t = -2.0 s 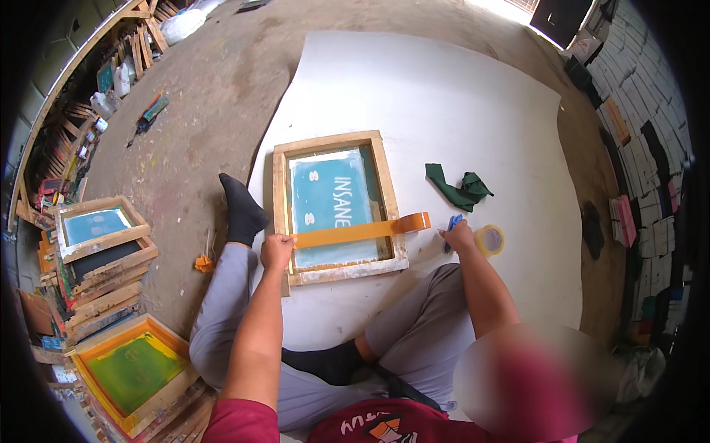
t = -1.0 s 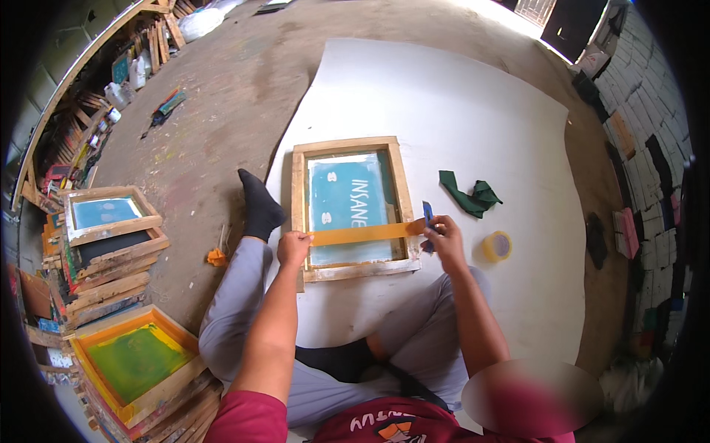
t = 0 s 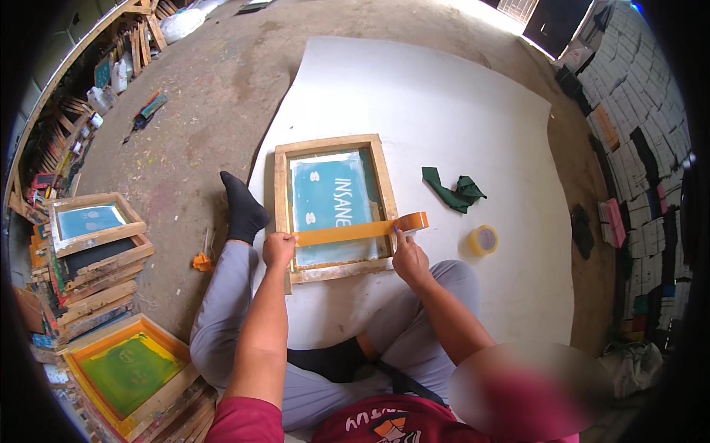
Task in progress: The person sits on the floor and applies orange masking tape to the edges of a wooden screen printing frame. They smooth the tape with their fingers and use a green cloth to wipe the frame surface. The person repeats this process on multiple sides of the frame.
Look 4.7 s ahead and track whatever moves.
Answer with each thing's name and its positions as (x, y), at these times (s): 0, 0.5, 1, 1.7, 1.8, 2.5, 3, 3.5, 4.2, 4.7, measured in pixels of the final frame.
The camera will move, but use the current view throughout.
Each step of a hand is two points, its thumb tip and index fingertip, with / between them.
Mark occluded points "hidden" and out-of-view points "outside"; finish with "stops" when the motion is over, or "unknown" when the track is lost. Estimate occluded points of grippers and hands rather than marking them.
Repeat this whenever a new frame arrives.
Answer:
blue utility knife: (398, 233) (410, 211) (446, 211) (440, 230) stops
orange tape roll: (414, 221) (407, 223) (441, 210) (450, 212) stops
strip of orange tape: (344, 234) (343, 234) (339, 235) (349, 227) (352, 226) (341, 240) (308, 250) (312, 252) (334, 234) (344, 250)
left hand: (296, 237)/(291, 239) (296, 238)/(290, 239) (290, 238)/(286, 240) (322, 223)/(317, 222) (327, 223)/(323, 223) (285, 245)/(282, 247) (303, 246)/(297, 244) (290, 251)/(285, 246) (274, 236)/(271, 237) (294, 252)/(293, 255)
right hand: (401, 249)/(400, 231) (411, 222)/(418, 207) (443, 219)/(453, 215) (380, 230)/(374, 209) (381, 228)/(378, 217) (395, 232)/(397, 233) (333, 243)/(330, 223) (335, 261)/(336, 251) (391, 224)/(392, 226) (391, 239)/(395, 242)

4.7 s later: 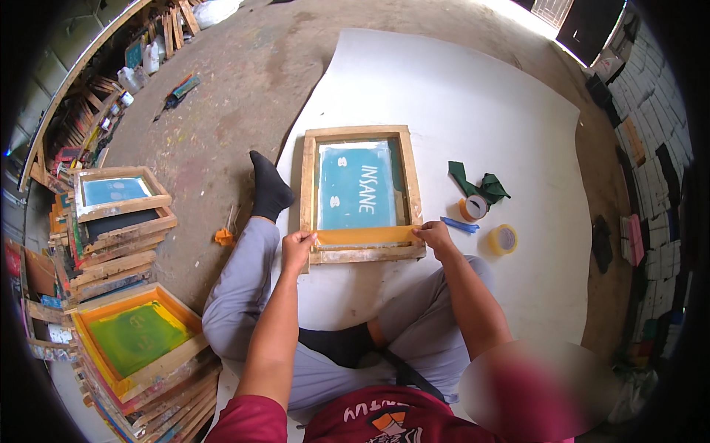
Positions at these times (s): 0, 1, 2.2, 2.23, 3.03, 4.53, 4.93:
strip of orange tape: (365, 236) (364, 256) (364, 252) (364, 252) (360, 257) (365, 265) (364, 265)
left hand: (316, 233)/(315, 237) (314, 260)/(307, 250) (312, 258)/(310, 255) (312, 258)/(310, 255) (312, 261)/(312, 259) (313, 264)/(315, 265) (313, 264)/(315, 265)
right hand: (412, 230)/(416, 233) (414, 250)/(419, 244) (416, 247)/(418, 245) (416, 246)/(418, 244) (413, 253)/(410, 251) (412, 261)/(411, 263) (412, 261)/(411, 264)

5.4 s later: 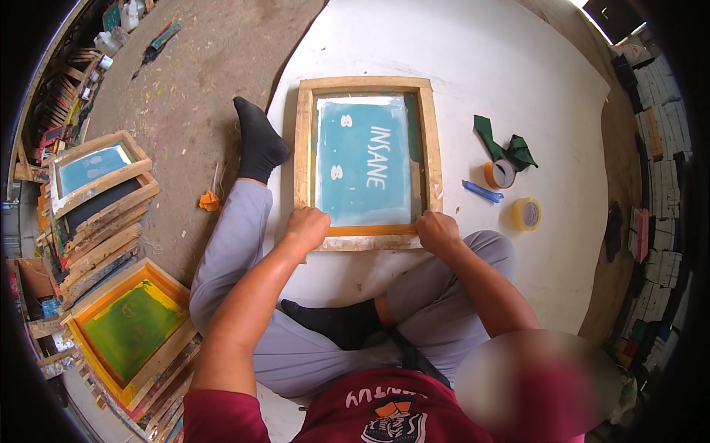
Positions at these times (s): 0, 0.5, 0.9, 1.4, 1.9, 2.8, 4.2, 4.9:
left hand: (313, 229)/(315, 229) (311, 229)/(313, 230) (312, 228)/(314, 229) (312, 229)/(314, 229) (312, 228)/(315, 229) (316, 224)/(316, 223) (334, 256)/(333, 229) (333, 248)/(323, 224)
right hand: (425, 229)/(424, 232) (425, 226)/(424, 228) (422, 227)/(423, 229) (421, 227)/(422, 229) (422, 228)/(423, 230) (425, 225)/(425, 227) (408, 251)/(410, 226) (409, 222)/(413, 220)

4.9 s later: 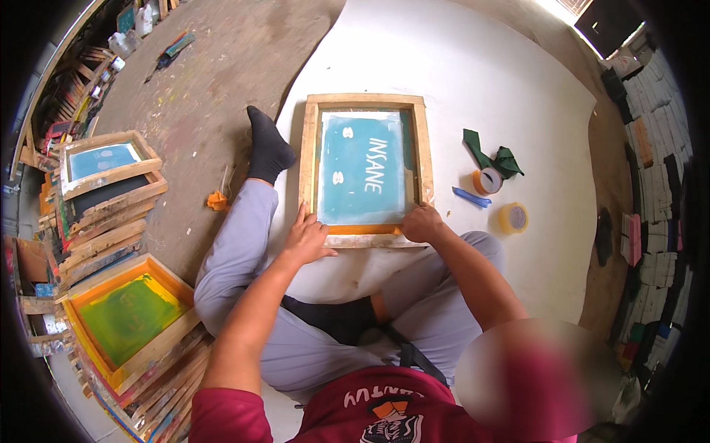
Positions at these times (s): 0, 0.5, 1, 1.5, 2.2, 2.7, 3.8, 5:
strip of orange tape: (364, 229) (357, 216) stops
green cloth: (495, 159) (495, 159) (495, 159) (490, 159) (422, 138) (368, 182) (372, 199) (392, 196)
left hand: (332, 249)/(322, 227) (303, 235)/(299, 224) (309, 237)/(297, 223) (305, 239)/(293, 223) (304, 235)/(295, 221) (308, 236)/(299, 224) (306, 235)/(299, 225) (304, 232)/(298, 221)
right hand: (403, 226)/(407, 226) (339, 232)/(343, 231) (359, 199)/(359, 197) (491, 162)/(499, 160) (390, 166)/(389, 162) (352, 217)/(348, 214) (346, 238)/(343, 238) (370, 253)/(379, 240)

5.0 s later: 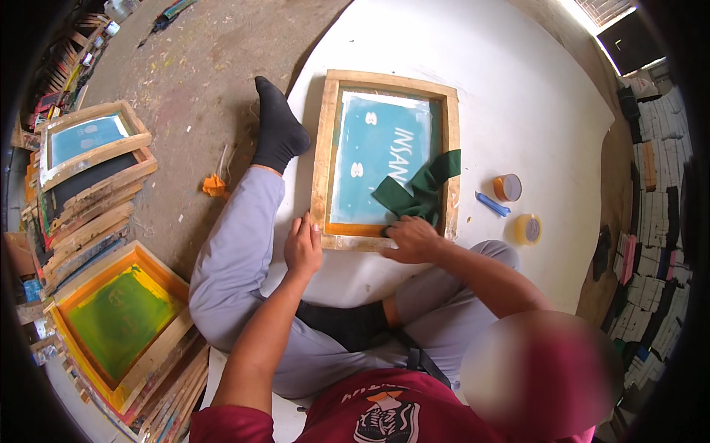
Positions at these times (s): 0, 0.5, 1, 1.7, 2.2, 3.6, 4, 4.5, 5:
green cloth: (416, 195) (392, 202) (396, 200) (427, 189) (418, 192) (418, 196) (421, 196) (424, 192) (431, 198)
right hand: (385, 253)/(394, 238) (331, 258)/(345, 237) (326, 248)/(339, 238) (428, 231)/(424, 231) (407, 237)/(407, 236) (433, 240)/(431, 239) (428, 238)/(431, 237) (432, 237)/(434, 233) (437, 244)/(433, 243)

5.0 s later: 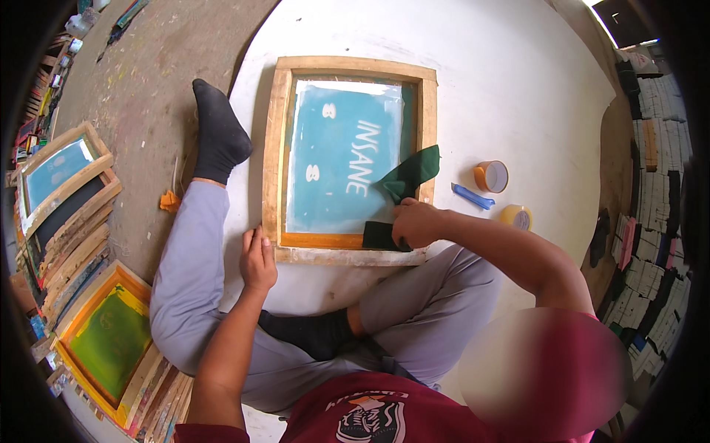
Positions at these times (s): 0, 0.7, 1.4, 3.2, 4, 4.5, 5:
orange tape roll: (490, 176) (490, 176) (490, 176) (490, 176) (489, 169) (475, 169) (360, 248)
green cloth: (402, 188) (386, 190) (371, 186) (321, 230) (363, 185) stops
left hand: (265, 239)/(260, 224) (271, 239)/(265, 224) (270, 237)/(266, 221) (267, 234)/(262, 220) (264, 233)/(261, 217) (264, 223)/(252, 207) (368, 251)/(366, 216)
right hand: (408, 242)/(405, 240) (338, 241)/(334, 237) (360, 191)/(351, 185) (342, 210)/(330, 205) (472, 168)/(478, 158) (475, 157)/(475, 157) (374, 213)/(375, 210)

